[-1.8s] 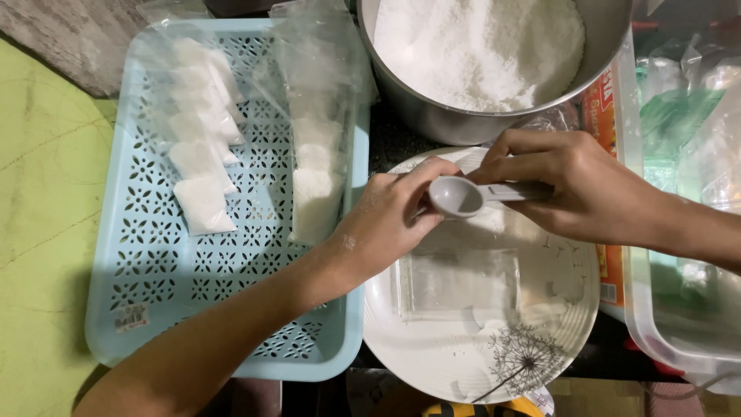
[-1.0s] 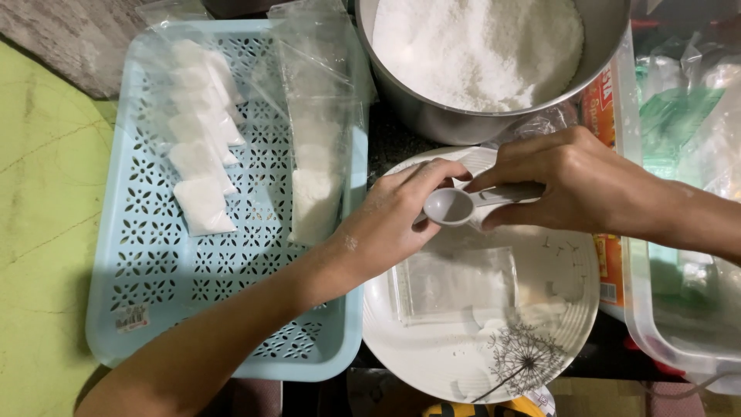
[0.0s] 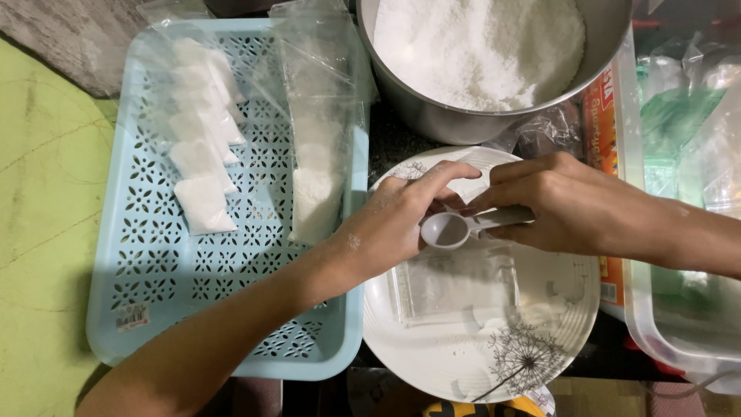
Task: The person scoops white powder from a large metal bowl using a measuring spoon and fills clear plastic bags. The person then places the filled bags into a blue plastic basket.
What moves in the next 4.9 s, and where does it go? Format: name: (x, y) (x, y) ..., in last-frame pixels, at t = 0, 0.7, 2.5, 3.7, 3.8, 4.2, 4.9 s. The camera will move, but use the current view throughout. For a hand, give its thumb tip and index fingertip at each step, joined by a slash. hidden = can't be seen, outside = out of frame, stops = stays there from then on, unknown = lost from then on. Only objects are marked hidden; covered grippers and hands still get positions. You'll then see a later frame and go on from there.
gray measuring spoon: (472, 224) (490, 226) outside (497, 81) (504, 83) (526, 60) (528, 133)
clear plastic bag: (455, 208) (461, 208) (458, 194) (461, 196) (461, 195) (463, 187) (461, 180)
left hand: (469, 236)/(479, 178) (428, 221)/(470, 198) (457, 209)/(467, 187) (462, 212)/(467, 186) (461, 214)/(469, 183) (458, 210)/(468, 181) (450, 199)/(438, 191)
right hand: (488, 232)/(464, 214) (496, 241)/(476, 212) outside (512, 74)/(511, 71) (515, 83)/(523, 73) (542, 59)/(535, 57) (543, 145)/(539, 113)

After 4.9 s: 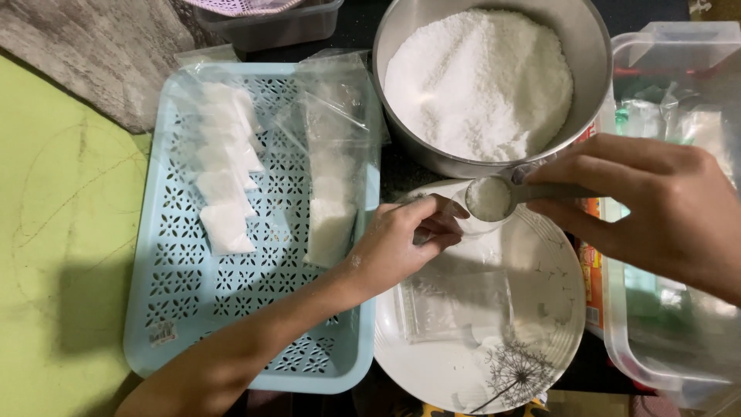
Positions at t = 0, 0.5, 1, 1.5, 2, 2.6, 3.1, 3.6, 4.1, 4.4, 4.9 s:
gray measuring spoon: (521, 192) (503, 207) (512, 94) (486, 127) (511, 121) (517, 187) (503, 206) (503, 83) (479, 134) (501, 120) (516, 170)
left hand: (453, 236)/(443, 228) (463, 240)/(459, 219) (461, 238)/(462, 219) (462, 239)/(463, 220) (459, 237)/(464, 218) (449, 236)/(456, 212) (460, 241)/(459, 216) (458, 240)/(465, 217) (454, 239)/(461, 214) (457, 239)/(464, 214) (457, 238)/(440, 224)
right hand: (533, 203)/(530, 178) (534, 203)/(515, 195) (519, 91)/(521, 80) (493, 124)/(491, 119) (525, 126)/(522, 116) (529, 200)/(519, 178) (526, 198)/(509, 193) (510, 83)/(507, 67) (485, 136)/(482, 125) (505, 132)/(508, 108) (526, 180)/(517, 159)

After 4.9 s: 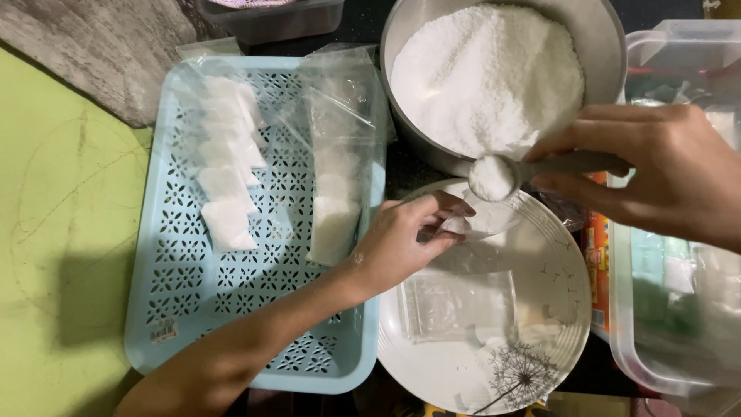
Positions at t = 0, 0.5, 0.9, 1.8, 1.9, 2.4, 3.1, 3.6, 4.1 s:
gray measuring spoon: (529, 170) (526, 194) (512, 208) (492, 127) (497, 137) (520, 128) (541, 187) (514, 206) (527, 120)
left hand: (465, 239)/(448, 224) (473, 238)/(467, 211) (470, 239)/(469, 213) (464, 240)/(472, 215) (466, 240)/(471, 215) (467, 240)/(472, 215) (457, 236)/(456, 216) (472, 238)/(470, 207) (469, 239)/(474, 212)
right hand: (540, 181)/(530, 159) (540, 187)/(538, 178) (537, 199)/(520, 194) (509, 124)/(497, 122) (518, 134)/(504, 129) (542, 127)/(528, 115) (558, 192)/(543, 174) (541, 201)/(529, 192) (548, 120)/(541, 108)

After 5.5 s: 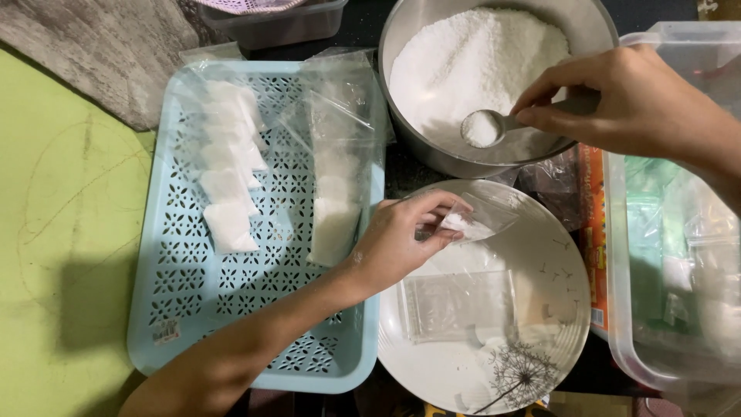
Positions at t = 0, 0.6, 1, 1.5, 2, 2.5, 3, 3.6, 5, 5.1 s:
gray measuring spoon: (513, 122) (526, 190) (508, 204) (528, 120) (489, 117) (512, 143) (529, 127) (519, 198) (544, 230) (532, 235)
clear plastic bag: (467, 220) (467, 221) (468, 219) (468, 218) (469, 221) (467, 220) (464, 219) (466, 220) (482, 234) (479, 233)
left hand: (465, 236)/(471, 210) (450, 232)/(459, 211) (469, 235)/(464, 211) (463, 236)/(466, 210) (459, 234)/(466, 209) (463, 235)/(468, 212) (462, 231)/(469, 211) (470, 235)/(463, 209) (477, 237)/(474, 227) (473, 233)/(474, 228)
right hand: (525, 123)/(526, 116) (537, 201)/(532, 181) (518, 201)/(517, 189) (546, 120)/(546, 106) (499, 109)/(491, 109) (525, 140)/(523, 132) (541, 128)/(538, 117) (534, 197)/(533, 190) (511, 259)/(507, 205) (499, 246)/(494, 215)

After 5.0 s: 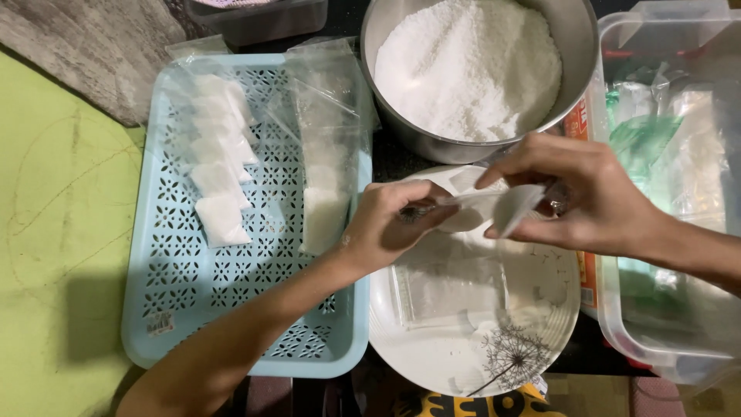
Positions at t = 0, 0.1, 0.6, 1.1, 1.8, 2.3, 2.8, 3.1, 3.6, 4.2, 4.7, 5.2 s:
gray measuring spoon: (523, 205) (513, 211) (635, 218) (571, 177) (513, 207) (507, 215) (516, 201) (518, 207) (516, 224) (517, 174) (468, 44) (470, 111)
clear plastic bag: (464, 212) (462, 211) (492, 217) (484, 206) (452, 255) (450, 254) (451, 251) (451, 251) (449, 256) (453, 253) (451, 245) (448, 246)
left hand: (460, 215)/(458, 208) (455, 211)/(457, 208) (463, 229)/(462, 230) (457, 226)/(467, 220) (457, 248)/(447, 218) (451, 230)/(445, 229) (450, 227)/(440, 229) (450, 224)/(444, 224) (464, 233)/(445, 234) (454, 227)/(455, 220) (456, 227)/(458, 215) (456, 227)/(457, 213)
right hand: (493, 235)/(487, 182) (482, 224)/(476, 193) (540, 212)/(537, 203) (516, 201)/(509, 195) (522, 189)/(492, 188) (500, 224)/(477, 189) (526, 192)/(485, 181) (524, 200)/(484, 191) (496, 231)/(478, 208) (513, 185)/(504, 158) (473, 42)/(466, 24) (480, 116)/(478, 108)

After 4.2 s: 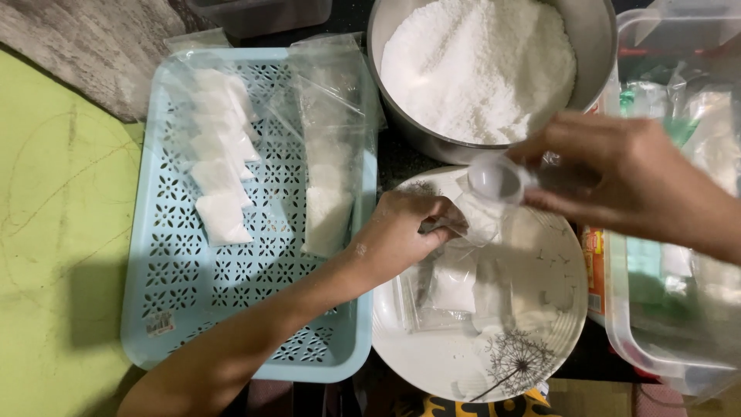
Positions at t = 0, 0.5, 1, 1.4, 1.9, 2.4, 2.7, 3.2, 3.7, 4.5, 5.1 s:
gray measuring spoon: (529, 180) (480, 41) (481, 112) (496, 105) (529, 152) (514, 179) (508, 187) (506, 64) (494, 120) (524, 137) (510, 180)
left hand: (462, 231)/(463, 224) (464, 232)/(466, 219) (465, 233)/(465, 218) (463, 228)/(465, 217) (463, 231)/(465, 216) (468, 227)/(461, 208) (465, 227)/(464, 207) (460, 225)/(466, 206) (460, 224)/(464, 206) (461, 225)/(460, 202) (460, 221)/(458, 204)
right hand: (525, 191)/(517, 163) (486, 39)/(479, 20) (492, 117)/(490, 108) (518, 104)/(504, 100) (538, 166)/(526, 149) (528, 184)/(525, 162) (538, 178)/(513, 174) (512, 60)/(512, 47) (517, 114)/(503, 111) (543, 151)/(520, 124) (522, 173)/(522, 163)

